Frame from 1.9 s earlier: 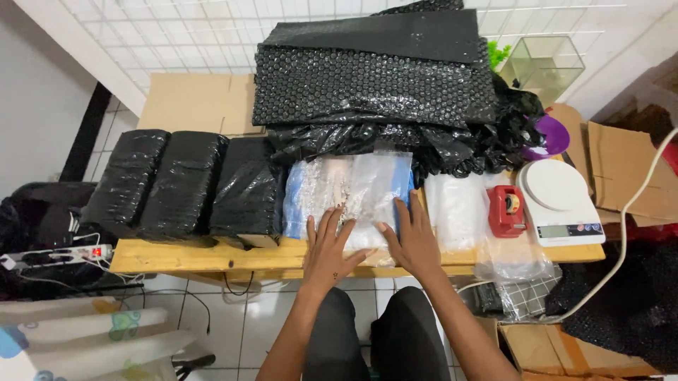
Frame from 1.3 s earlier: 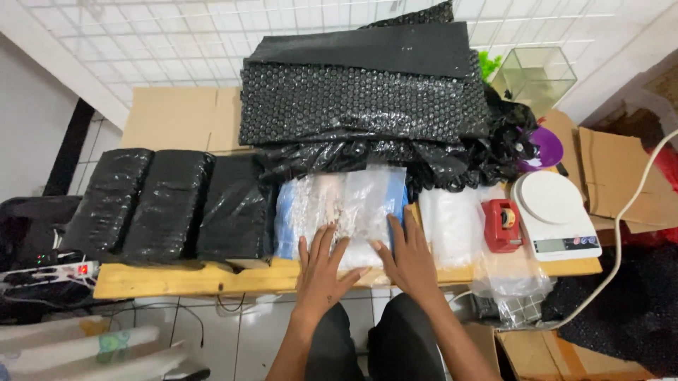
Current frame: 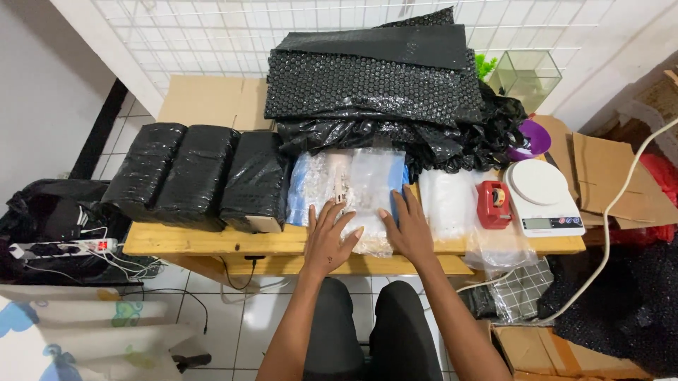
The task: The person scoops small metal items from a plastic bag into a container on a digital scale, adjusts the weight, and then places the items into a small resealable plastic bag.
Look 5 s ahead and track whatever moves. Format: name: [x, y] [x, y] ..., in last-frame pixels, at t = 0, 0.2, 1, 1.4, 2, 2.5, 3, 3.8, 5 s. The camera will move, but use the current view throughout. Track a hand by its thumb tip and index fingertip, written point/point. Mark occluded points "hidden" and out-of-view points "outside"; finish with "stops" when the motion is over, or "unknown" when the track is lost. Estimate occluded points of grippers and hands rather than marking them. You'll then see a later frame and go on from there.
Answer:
left hand: [362, 231]/[354, 215] [361, 230]/[355, 215] [360, 229]/[357, 211] [361, 235]/[357, 214] [372, 248]/[356, 220] [370, 244]/[353, 218] [404, 246]/[401, 232] [374, 221]/[384, 226] [361, 250]/[365, 246]
right hand: [379, 210]/[392, 193] [380, 212]/[392, 194] [378, 213]/[389, 191] [381, 214]/[388, 189] [385, 210]/[403, 189] [408, 210]/[404, 201] [452, 191]/[432, 186] [443, 208]/[416, 201] [511, 294]/[509, 284]

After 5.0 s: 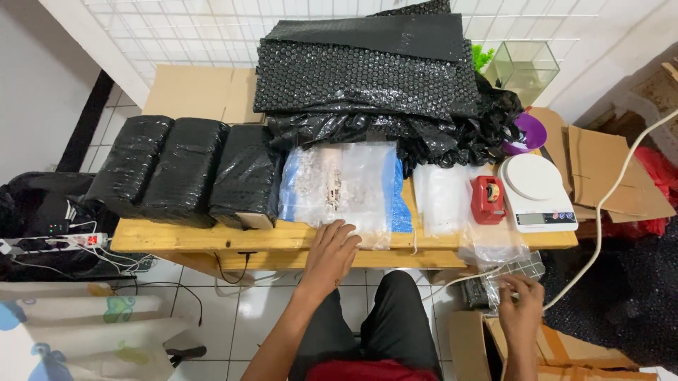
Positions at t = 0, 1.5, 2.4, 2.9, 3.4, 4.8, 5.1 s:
clear plastic bag: [366, 196] [369, 208] [369, 209] [366, 215] [366, 215] [366, 224] [369, 219]
left hand: [354, 245]/[357, 241] [358, 254]/[363, 233] [347, 248]/[355, 245] [342, 240]/[337, 235] [344, 242]/[345, 238] [350, 245]/[357, 247] [353, 252]/[351, 238]
right hand: [503, 287]/[501, 278] [395, 246]/[394, 235] [396, 244]/[403, 242] [381, 256]/[386, 253] [385, 248]/[384, 246] [399, 241]/[397, 239] [399, 242]/[393, 231]

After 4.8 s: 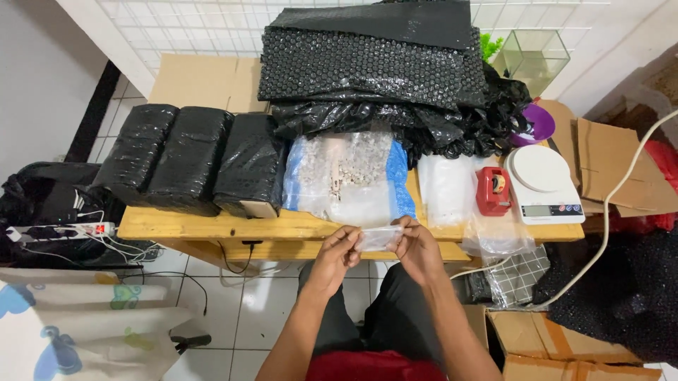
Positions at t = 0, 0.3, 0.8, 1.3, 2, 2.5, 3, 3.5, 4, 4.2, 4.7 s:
clear plastic bag: [371, 215] [374, 210] [369, 209] [368, 205] [373, 205] [375, 203] [373, 204] [367, 200] [359, 199] stops
left hand: [355, 234]/[361, 237] [357, 241]/[356, 227] [361, 237]/[347, 230] [347, 232]/[343, 233] [344, 232]/[348, 225] [348, 234]/[352, 217] [348, 239]/[355, 223] [348, 242]/[348, 220] [371, 250]/[368, 236] [368, 248]/[359, 240] [364, 243]/[353, 239]
right hand: [404, 231]/[401, 229] [403, 232]/[397, 221] [380, 245]/[394, 231] [386, 231]/[399, 227] [396, 238]/[391, 224] [405, 235]/[397, 221] [405, 235]/[401, 222] [401, 234]/[398, 219] [380, 247]/[377, 224] [380, 245]/[377, 223] [376, 239]/[370, 224]

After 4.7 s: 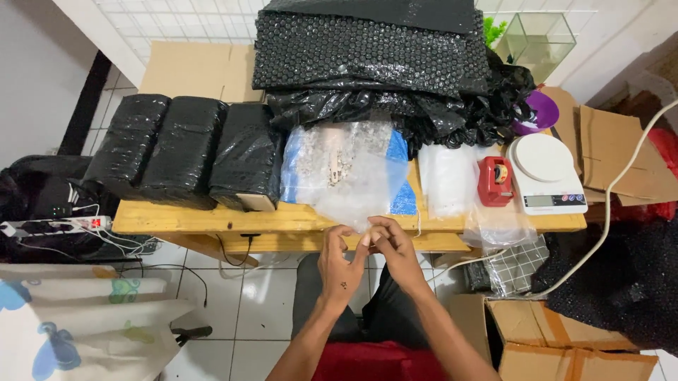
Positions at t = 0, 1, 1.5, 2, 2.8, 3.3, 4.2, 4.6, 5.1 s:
left hand: [364, 237]/[352, 233] [356, 230]/[356, 237] [341, 224]/[329, 200] [352, 224]/[360, 218] [350, 223]/[353, 220] [348, 225]/[351, 209] [344, 220]/[348, 207] [347, 222]/[352, 203] [348, 222]/[347, 217]
right hand: [375, 232]/[369, 217] [375, 225]/[372, 226] [389, 221]/[386, 225] [379, 236]/[401, 210] [400, 229]/[401, 222] [400, 223]/[395, 213] [397, 221]/[394, 212] [395, 224]/[398, 206] [397, 227]/[401, 220]

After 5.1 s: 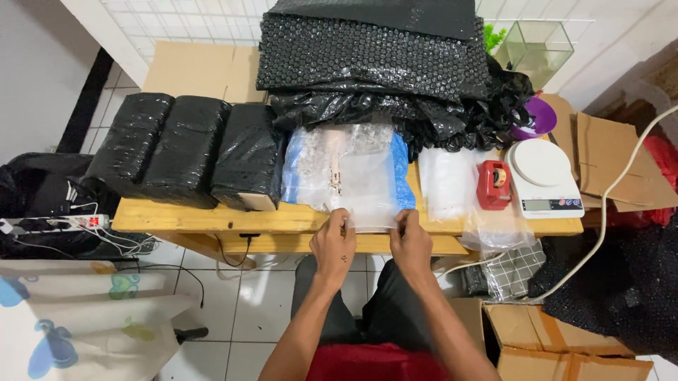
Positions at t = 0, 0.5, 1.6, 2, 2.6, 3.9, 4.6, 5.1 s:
left hand: [347, 224]/[347, 219] [348, 217]/[351, 209] [345, 220]/[350, 202] [343, 219]/[347, 209] [344, 222]/[347, 198] [350, 216]/[354, 199] [347, 213]/[352, 199] [348, 218]/[347, 197]
right hand: [395, 229]/[400, 222] [400, 223]/[397, 209] [394, 227]/[396, 206] [395, 228]/[398, 217] [392, 226]/[392, 202] [399, 222]/[395, 197] [398, 222]/[396, 208] [397, 216]/[391, 192]

